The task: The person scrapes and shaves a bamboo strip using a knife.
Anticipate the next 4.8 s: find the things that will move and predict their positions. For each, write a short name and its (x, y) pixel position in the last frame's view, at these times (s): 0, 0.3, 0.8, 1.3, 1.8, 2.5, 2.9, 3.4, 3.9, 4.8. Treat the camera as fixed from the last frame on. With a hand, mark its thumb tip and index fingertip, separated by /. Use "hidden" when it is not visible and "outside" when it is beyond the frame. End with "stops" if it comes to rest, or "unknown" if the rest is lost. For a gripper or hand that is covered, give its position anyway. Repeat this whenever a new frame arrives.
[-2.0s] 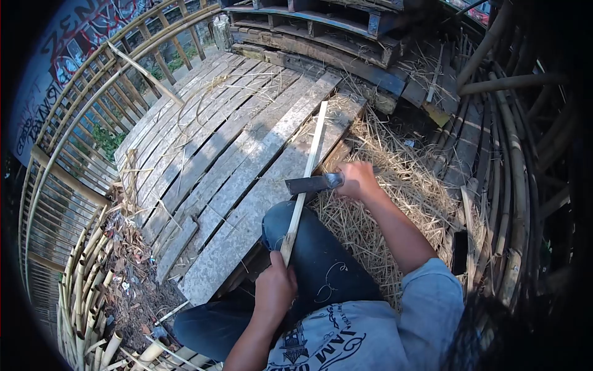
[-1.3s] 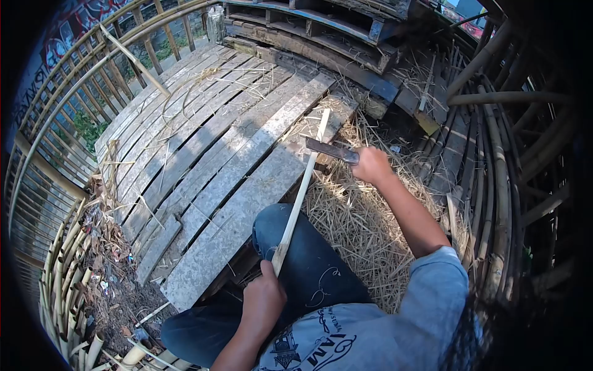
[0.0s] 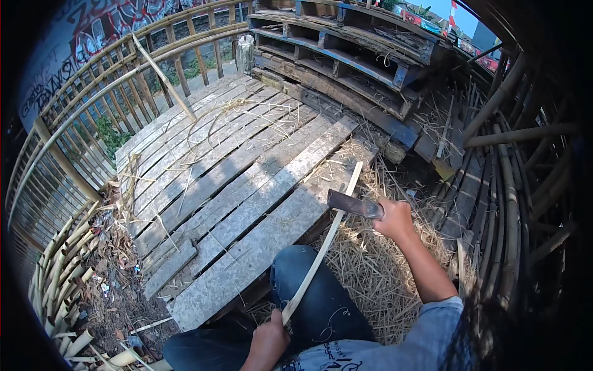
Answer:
pale bamboo strip: (330, 239) (323, 241) (324, 249) (317, 246) (325, 248) (324, 251) (330, 251) (317, 246) (331, 249) (336, 239)
broad-bladed knife: (369, 210) (324, 280) (366, 244) (368, 232) (365, 266) (331, 277) (360, 269) (359, 227) (333, 282) (348, 267)
left hand: (282, 329)/(277, 319) (285, 328)/(278, 318) (294, 334)/(289, 328) (294, 336)/(289, 329) (293, 335)/(287, 328) (288, 331)/(282, 326) (290, 333)/(283, 329) (287, 333)/(280, 328) (290, 330)/(285, 324) (301, 326)/(296, 319)
right hand: (376, 216)/(380, 209) (335, 279)/(335, 268) (362, 251)/(365, 251) (370, 240)/(375, 241) (367, 272)/(374, 267) (344, 277)/(344, 266) (352, 274)/(361, 270) (356, 235)/(366, 235) (335, 281)/(341, 275) (353, 262)/(356, 253)

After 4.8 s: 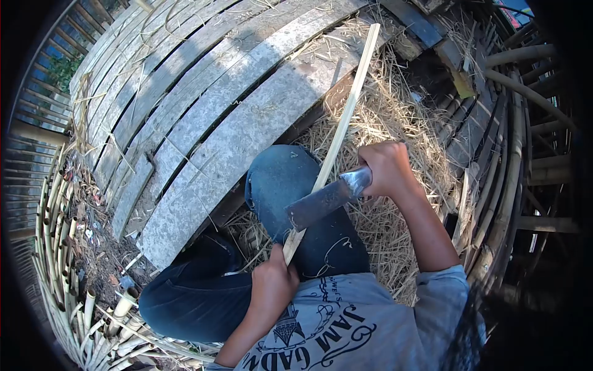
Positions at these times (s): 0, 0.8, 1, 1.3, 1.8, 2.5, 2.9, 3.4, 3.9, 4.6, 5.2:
pale bamboo strip: (337, 141) (334, 152) (328, 143) (332, 145) (333, 142) (334, 148) (348, 156) (319, 129) (313, 146) (322, 154) (324, 162)
broad-bladed knife: (352, 184) (379, 117) (360, 122) (385, 93) (361, 149) (371, 110) (428, 75) (365, 146) (348, 171) (367, 123) (409, 104)
left hand: (287, 264)/(281, 254) (285, 268)/(281, 257) (287, 265)/(283, 257) (286, 266)/(283, 259) (288, 264)/(284, 258) (291, 268)/(287, 259) (285, 267)/(281, 260) (296, 256)/(287, 253) (281, 261)/(264, 269) (268, 250)/(259, 266) (264, 248)/(260, 256)
right hand: (359, 178)/(366, 166) (387, 119)/(393, 117) (375, 125)/(380, 119) (389, 107)/(393, 104) (371, 140)/(377, 136) (377, 105)/(385, 103) (416, 73)/(422, 85) (344, 149)/(347, 160) (336, 183)/(347, 170) (366, 120)/(370, 140) (402, 106)/(405, 120)

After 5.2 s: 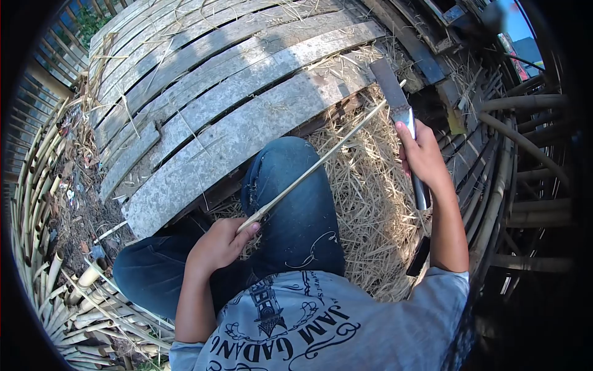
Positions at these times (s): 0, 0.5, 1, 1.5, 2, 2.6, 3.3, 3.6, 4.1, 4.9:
broad-bladed knife: (404, 122) (370, 157) (396, 125) (408, 120) (408, 125) (396, 144) (389, 149) (383, 158) (376, 165) (375, 163)
right hand: (398, 123)/(399, 136) (369, 160)/(372, 177) (389, 126)/(392, 140) (405, 120)/(405, 139) (405, 126)/(405, 140) (390, 143)/(391, 157) (386, 148)/(384, 154) (375, 161)/(375, 169) (370, 169)/(366, 168) (371, 164)/(366, 163)

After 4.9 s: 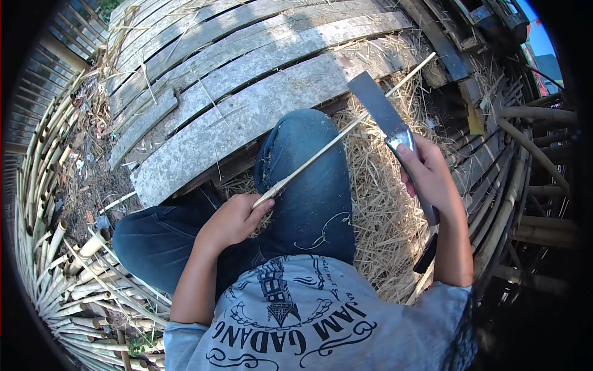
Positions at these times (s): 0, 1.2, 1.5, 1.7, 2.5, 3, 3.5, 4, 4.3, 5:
pale bamboo strip: (345, 132) (345, 119) (347, 125) (356, 125) (358, 120) (357, 115) (362, 121) (363, 132) (367, 134) (353, 142)
broad-bladed knife: (400, 143) (367, 161) (374, 156) (343, 191) (332, 207) (346, 194) (343, 189) (335, 194) (381, 164) (390, 176)
left hand: (272, 204)/(260, 217) (277, 204)/(262, 218) (277, 201)/(257, 216) (277, 197)/(253, 214) (280, 195)/(261, 210) (281, 193)/(265, 210) (282, 192)/(264, 202) (277, 193)/(268, 193) (276, 194)/(259, 198) (248, 202)/(240, 195)
right hand: (397, 142)/(391, 142) (355, 180)/(360, 174) (369, 161)/(371, 162) (339, 202)/(348, 195) (331, 218)/(338, 211) (340, 204)/(340, 203) (336, 202)/(335, 202) (331, 209)/(336, 200) (372, 180)/(374, 165) (383, 186)/(389, 174)

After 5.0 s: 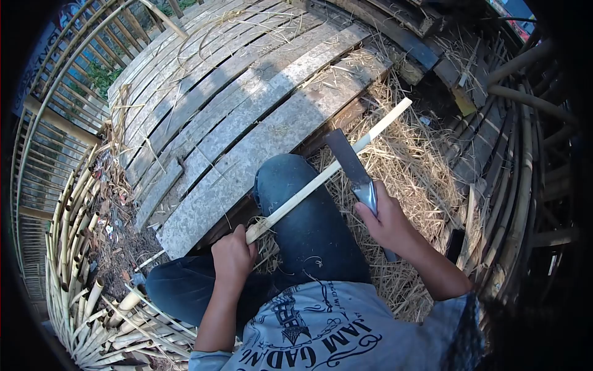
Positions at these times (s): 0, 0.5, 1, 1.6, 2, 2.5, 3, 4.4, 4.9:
pale bamboo strip: (332, 170) (335, 166) (336, 163) (341, 153) (336, 165) (334, 153) (335, 155) (331, 157) (334, 161)
broad-bladed knife: (366, 192) (403, 157) (390, 165) (407, 153) (374, 193) (386, 158) (347, 203) (363, 180) (342, 199)
left hand: (250, 242)/(243, 237) (255, 234)/(247, 235) (253, 238)/(247, 234) (262, 235)/(255, 231) (256, 234)/(248, 232) (258, 235)/(250, 231) stops
right hand: (359, 204)/(366, 191) (394, 171)/(397, 163) (384, 177)/(387, 165) (400, 169)/(404, 155) (372, 207)/(377, 193) (382, 167)/(390, 160) (344, 214)/(356, 199) (352, 193)/(360, 184) (337, 216)/(342, 201)

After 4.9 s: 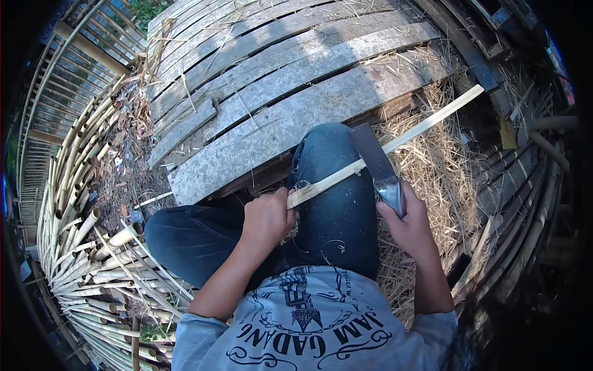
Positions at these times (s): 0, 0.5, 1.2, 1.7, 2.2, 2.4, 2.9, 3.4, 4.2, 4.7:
pale bamboo strip: (388, 147) (391, 151) (388, 152) (386, 151) (385, 150) (385, 149) (393, 141) (392, 134) (397, 133) (398, 131)
broad-bladed knife: (388, 189) (380, 208) (368, 214) (356, 216) (351, 220) (368, 210) (359, 212) (346, 224) (347, 218) (347, 218)
left hand: (288, 202)/(283, 199) (295, 194)/(284, 199) (296, 195)/(284, 199) (294, 197)/(284, 201) (295, 196)/(284, 202) (297, 196)/(286, 202) (298, 200)/(291, 198) (294, 197)/(288, 196) (306, 194)/(297, 196) (308, 197)/(298, 196)
right hand: (380, 205)/(387, 191) (373, 218)/(380, 209) (363, 224)/(366, 211) (350, 229)/(359, 217) (347, 230)/(353, 221) (357, 218)/(364, 213) (349, 226)/(353, 217) (343, 231)/(354, 220) stops

